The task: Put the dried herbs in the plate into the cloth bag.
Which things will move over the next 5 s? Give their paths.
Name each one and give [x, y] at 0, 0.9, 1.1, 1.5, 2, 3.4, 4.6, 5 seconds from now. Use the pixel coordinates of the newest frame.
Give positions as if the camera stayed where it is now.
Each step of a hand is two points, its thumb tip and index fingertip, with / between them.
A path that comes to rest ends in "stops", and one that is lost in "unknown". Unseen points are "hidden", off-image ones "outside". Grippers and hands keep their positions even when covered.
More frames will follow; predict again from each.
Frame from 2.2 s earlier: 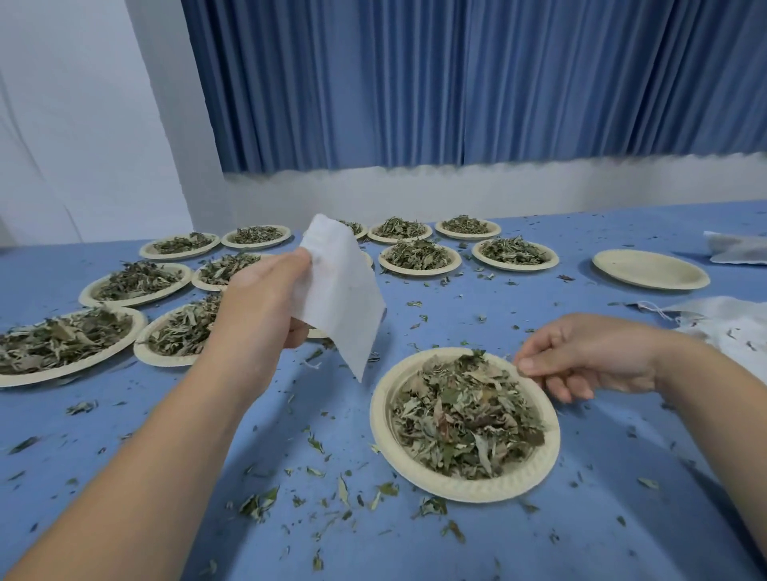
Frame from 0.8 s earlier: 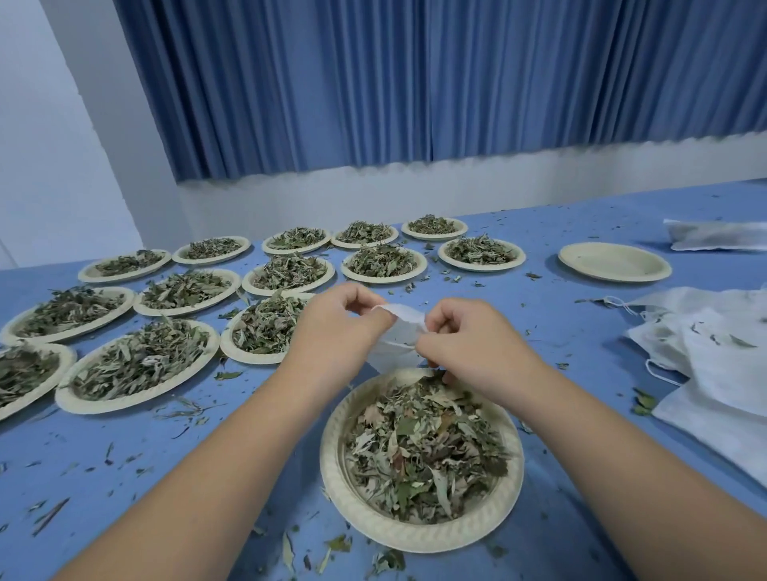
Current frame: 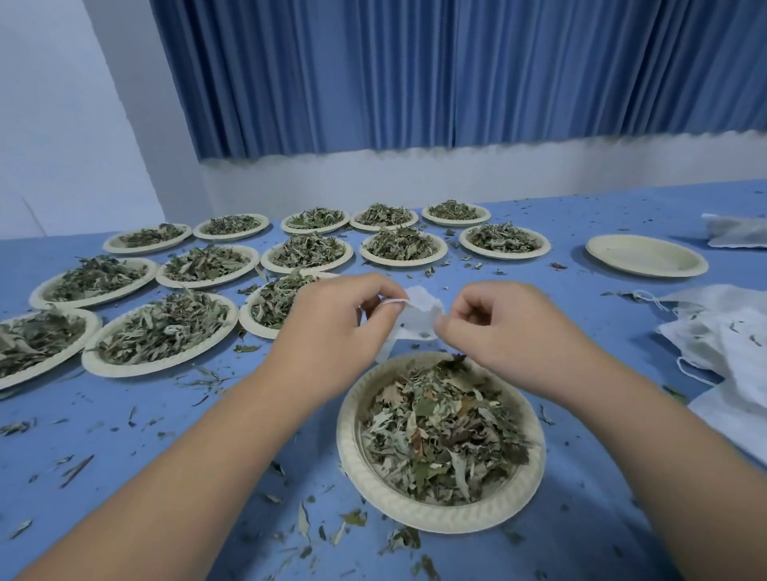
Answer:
white cloth drawstring bag: [411, 319] [395, 342] [395, 339] [395, 334] [405, 330] [383, 319] [398, 377] [395, 377]
bunch of dried herbs: [443, 425] [431, 411] [434, 407] [442, 387] [438, 382] [438, 371] [426, 382] [423, 373]
left hand: [397, 299]/[406, 302] [373, 326]/[376, 336] [370, 324]/[375, 333] [371, 324]/[377, 335] [397, 335]/[406, 344] [414, 337]/[430, 359] [407, 334]/[427, 339] [397, 333]/[422, 335]
right hand: [433, 321]/[455, 339] [395, 416]/[390, 402] [403, 402]/[405, 393] [421, 357]/[433, 356] [416, 366]/[433, 358] [413, 353]/[416, 346] [413, 368]/[421, 362] [413, 390]/[403, 355]

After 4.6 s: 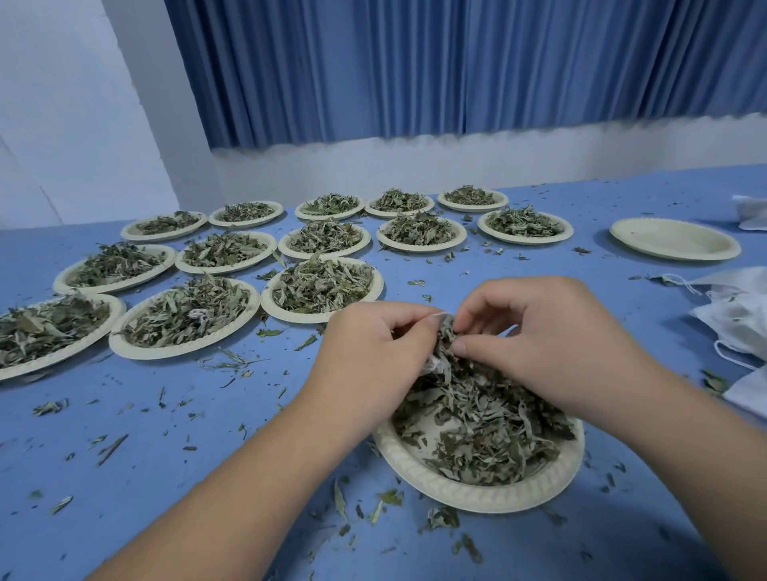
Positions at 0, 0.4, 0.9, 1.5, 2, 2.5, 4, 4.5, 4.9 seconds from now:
bunch of dried herbs: [458, 363] [457, 353] [466, 359] [456, 365] [461, 364] [453, 345] [465, 343] [468, 335] [461, 329]
left hand: [439, 314]/[461, 318] [430, 313]/[455, 315] [433, 315]/[460, 321] [438, 311]/[463, 322] [443, 313]/[470, 320] [423, 301]/[446, 304] [429, 311]/[452, 314] [433, 312]/[458, 318] [431, 304]/[454, 304]
right hand: [446, 348]/[456, 342] [448, 370]/[439, 334] [436, 352]/[437, 336] [427, 339]/[422, 329] [449, 324]/[456, 315] [435, 368]/[455, 325] [430, 376]/[427, 334] [432, 352]/[439, 339] [435, 343]/[439, 314]

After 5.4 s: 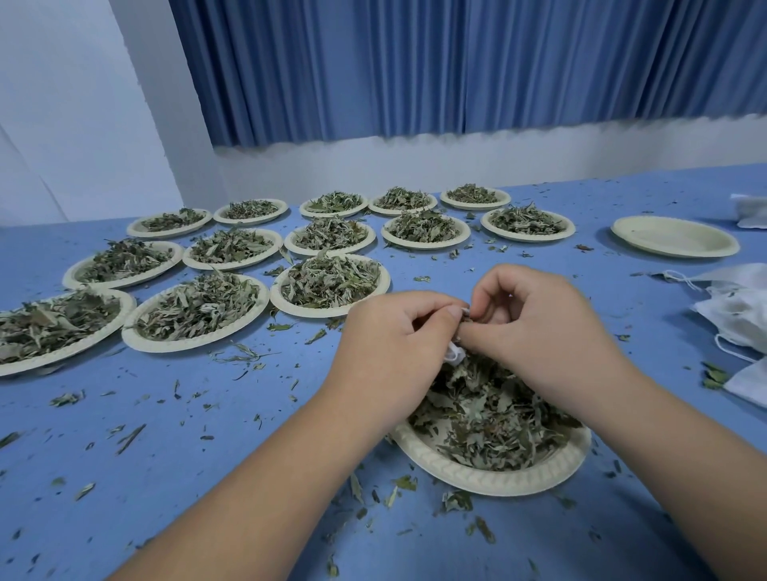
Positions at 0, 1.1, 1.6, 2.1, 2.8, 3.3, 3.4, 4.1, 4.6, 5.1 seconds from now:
white cloth drawstring bag: [454, 352] [431, 338] [446, 339] [451, 340] [456, 344] [438, 326] [427, 320] [390, 301] [400, 297] [404, 301]
bunch of dried herbs: [465, 329] [453, 318] [467, 320] hidden hidden hidden hidden [501, 398] [512, 398] [518, 397]
left hand: [454, 305]/[477, 308] [427, 279]/[450, 285] [442, 289]/[467, 291] [443, 292]/[467, 289] [453, 294]/[482, 295] [426, 275]/[451, 278] [415, 269]/[440, 273] [365, 245]/[388, 256] [375, 252]/[393, 253] [378, 258]/[395, 261]
right hand: [450, 332]/[473, 322] [452, 329]/[444, 305] [445, 344]/[439, 298] [451, 319]/[437, 315] [451, 316]/[447, 311] [429, 290]/[425, 299] [421, 295]/[417, 303] [474, 313]/[466, 315] [506, 476]/[490, 378] [496, 435]/[494, 403]

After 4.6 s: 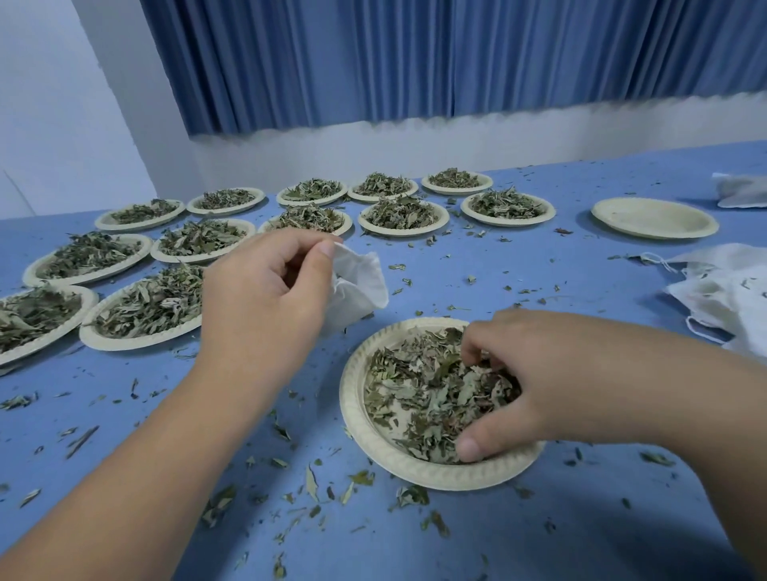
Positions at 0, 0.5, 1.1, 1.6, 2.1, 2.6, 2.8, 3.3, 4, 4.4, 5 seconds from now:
white cloth drawstring bag: [355, 287] [360, 291] [390, 320] [410, 338] [407, 345] [399, 346] [398, 344] [406, 346] [377, 331] [388, 334] [392, 336]
bunch of dried herbs: [467, 389] [477, 387] [473, 342] [447, 338] [443, 324] [429, 318] [419, 317] [418, 327] [410, 314] stops
left hand: [326, 241]/[345, 241] [330, 247]/[349, 249] [372, 276]/[384, 282] [404, 299]/[425, 306] [407, 295]/[436, 296] [401, 289]/[434, 290] [400, 286]/[426, 292] [408, 291]/[434, 300] [370, 272]/[395, 281] [385, 275]/[409, 277] [395, 277]/[418, 278]
right hand: [451, 472]/[449, 368] [452, 427]/[451, 394] [482, 330]/[452, 307] [425, 334]/[434, 334] [404, 334]/[408, 313] [403, 330]/[400, 310] [406, 327]/[412, 307] [413, 315]/[409, 311] [380, 367]/[410, 288] [404, 318]/[407, 305] [424, 305]/[409, 301]

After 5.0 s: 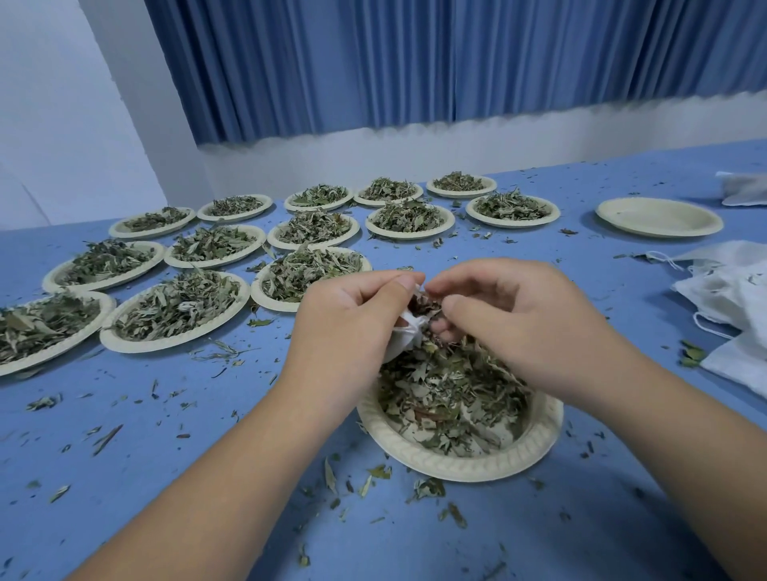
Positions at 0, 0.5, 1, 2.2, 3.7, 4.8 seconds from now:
white cloth drawstring bag: [406, 333] [425, 342] [392, 315] [408, 328] [398, 308] [371, 290]
bunch of dried herbs: [427, 309] [420, 306] [414, 302] hidden [449, 382] [450, 388]
left hand: [408, 277]/[430, 277] [428, 289]/[452, 307] [376, 261]/[400, 261] [403, 266]/[432, 276] [366, 250]/[393, 262] [342, 240]/[356, 246]
right hand: [437, 303]/[422, 299] [428, 323]/[419, 334] [403, 364]/[419, 296] [398, 326]/[394, 298] [413, 291]/[380, 253] [429, 471]/[405, 348]

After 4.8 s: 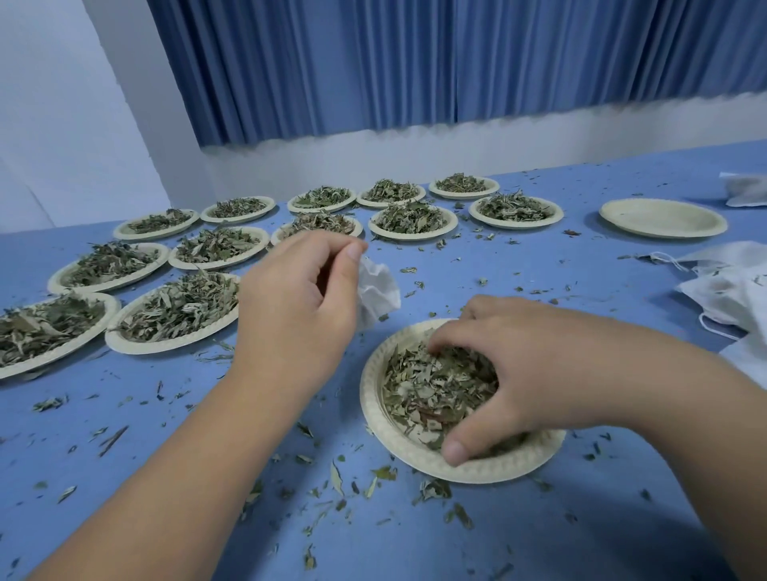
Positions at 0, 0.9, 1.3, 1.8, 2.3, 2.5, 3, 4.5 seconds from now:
white cloth drawstring bag: [376, 291] [393, 311] [391, 309] [399, 315] [413, 335] [416, 338] stops
bunch of dried herbs: [455, 389] [449, 389] [462, 366] [484, 327] [448, 337] [441, 336] [433, 338] [429, 335]
left hand: [348, 241]/[361, 247] [366, 263]/[376, 269] [365, 261]/[378, 267] [375, 269]/[388, 275] [403, 282]/[420, 289] [408, 285]/[428, 289] [412, 288]/[430, 304] [416, 289]/[435, 313]
right hand: [436, 472]/[410, 349] [438, 391]/[415, 378] [440, 368]/[437, 354] [476, 313]/[473, 316] [436, 338]/[434, 327] [431, 344]/[427, 329] [426, 337]/[423, 335] [424, 316]/[430, 309]

